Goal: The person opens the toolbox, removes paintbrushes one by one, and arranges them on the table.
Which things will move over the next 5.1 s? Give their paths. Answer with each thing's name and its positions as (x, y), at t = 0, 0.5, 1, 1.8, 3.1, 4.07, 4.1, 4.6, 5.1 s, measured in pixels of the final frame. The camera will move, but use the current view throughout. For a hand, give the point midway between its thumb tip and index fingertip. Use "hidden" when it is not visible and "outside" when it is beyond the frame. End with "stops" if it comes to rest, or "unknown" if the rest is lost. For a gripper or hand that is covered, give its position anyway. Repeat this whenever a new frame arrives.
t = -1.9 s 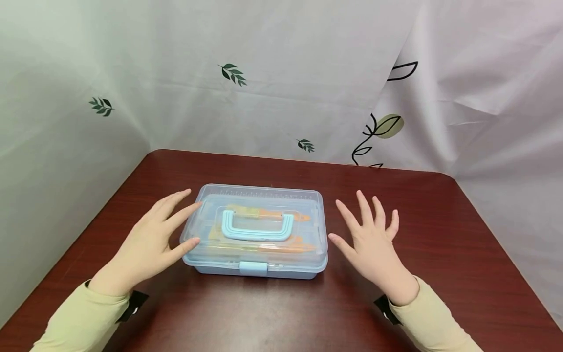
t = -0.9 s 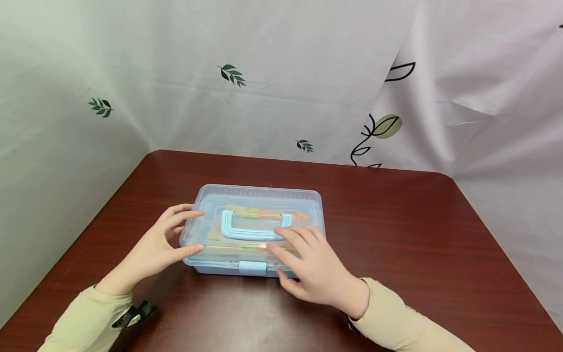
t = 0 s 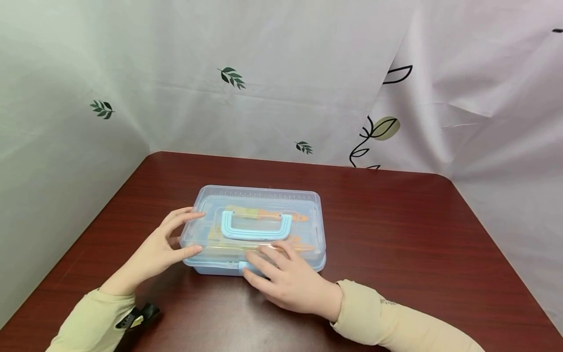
right hand: (246, 280) (245, 276) (244, 276) (242, 274) (246, 270) (247, 271) (247, 272) (243, 287) (242, 305)

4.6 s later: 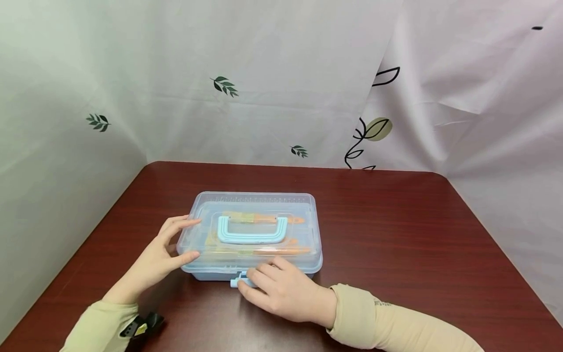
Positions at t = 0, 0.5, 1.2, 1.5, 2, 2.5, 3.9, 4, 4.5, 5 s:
right hand: (239, 290) (240, 309) (243, 309) (245, 309) (245, 306) (245, 309) (296, 254) (296, 253) stops

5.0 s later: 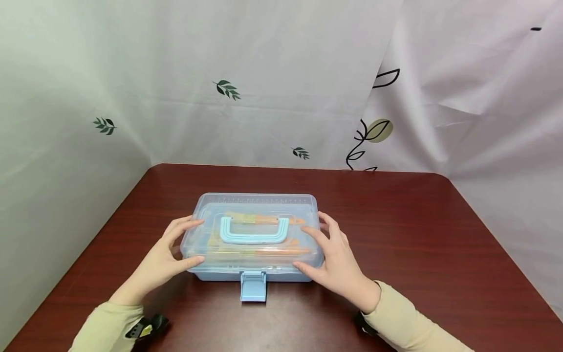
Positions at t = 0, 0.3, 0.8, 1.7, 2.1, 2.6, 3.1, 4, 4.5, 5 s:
blue toolbox with clear lid: (253, 238) (253, 238) (253, 237) (254, 234) (254, 234) (254, 233) (254, 231) (254, 228) (253, 225) (254, 223)
left hand: (198, 242) (198, 242) (199, 243) (198, 222) (199, 219) (189, 214) (187, 224) (181, 199) (185, 171) (189, 160)
right hand: (294, 251) (295, 249) (295, 250) (301, 237) (306, 244) (309, 236) (312, 227) (309, 202) (308, 179) (312, 169)

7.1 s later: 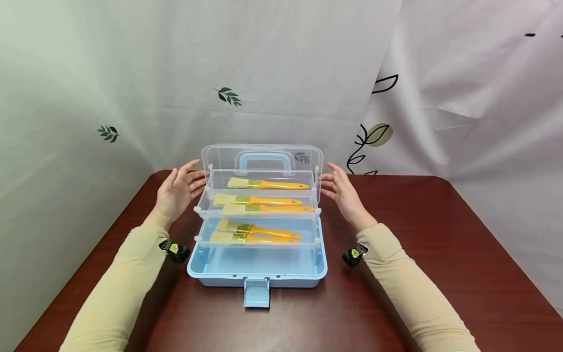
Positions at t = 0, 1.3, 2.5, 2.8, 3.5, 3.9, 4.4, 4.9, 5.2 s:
left hand: (182, 162) (176, 173) (175, 167) (184, 165) (211, 193) (209, 198) (207, 202) stops
right hand: (328, 166) (334, 172) (337, 179) (338, 179) (337, 180) (339, 181) (339, 182) (332, 154) (310, 139)

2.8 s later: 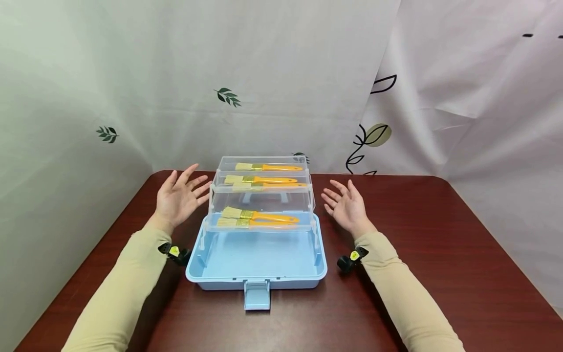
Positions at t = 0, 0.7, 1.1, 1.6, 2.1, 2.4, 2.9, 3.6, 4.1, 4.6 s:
left hand: (182, 166) (210, 194) (208, 199) (205, 203) stops
right hand: (337, 180) (336, 180) (338, 182) (338, 182) (330, 155) (309, 139) (277, 151) (276, 163) stops

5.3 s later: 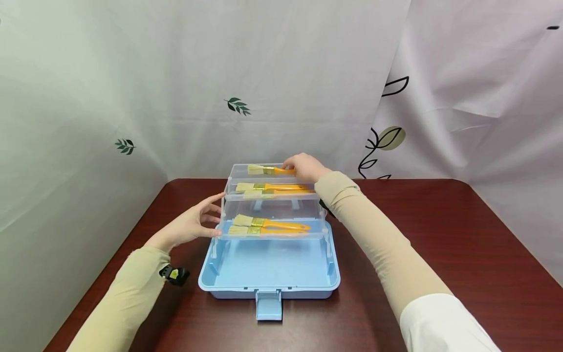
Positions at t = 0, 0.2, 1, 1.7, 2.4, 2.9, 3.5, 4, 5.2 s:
orange-handled paintbrush: (279, 171) (278, 166) (300, 144) (323, 170) (348, 205) (347, 210) (344, 216) stops
right hand: (286, 169) (286, 167) (298, 152) (321, 176) (346, 209) (346, 214) (343, 220) (342, 223) (350, 216)

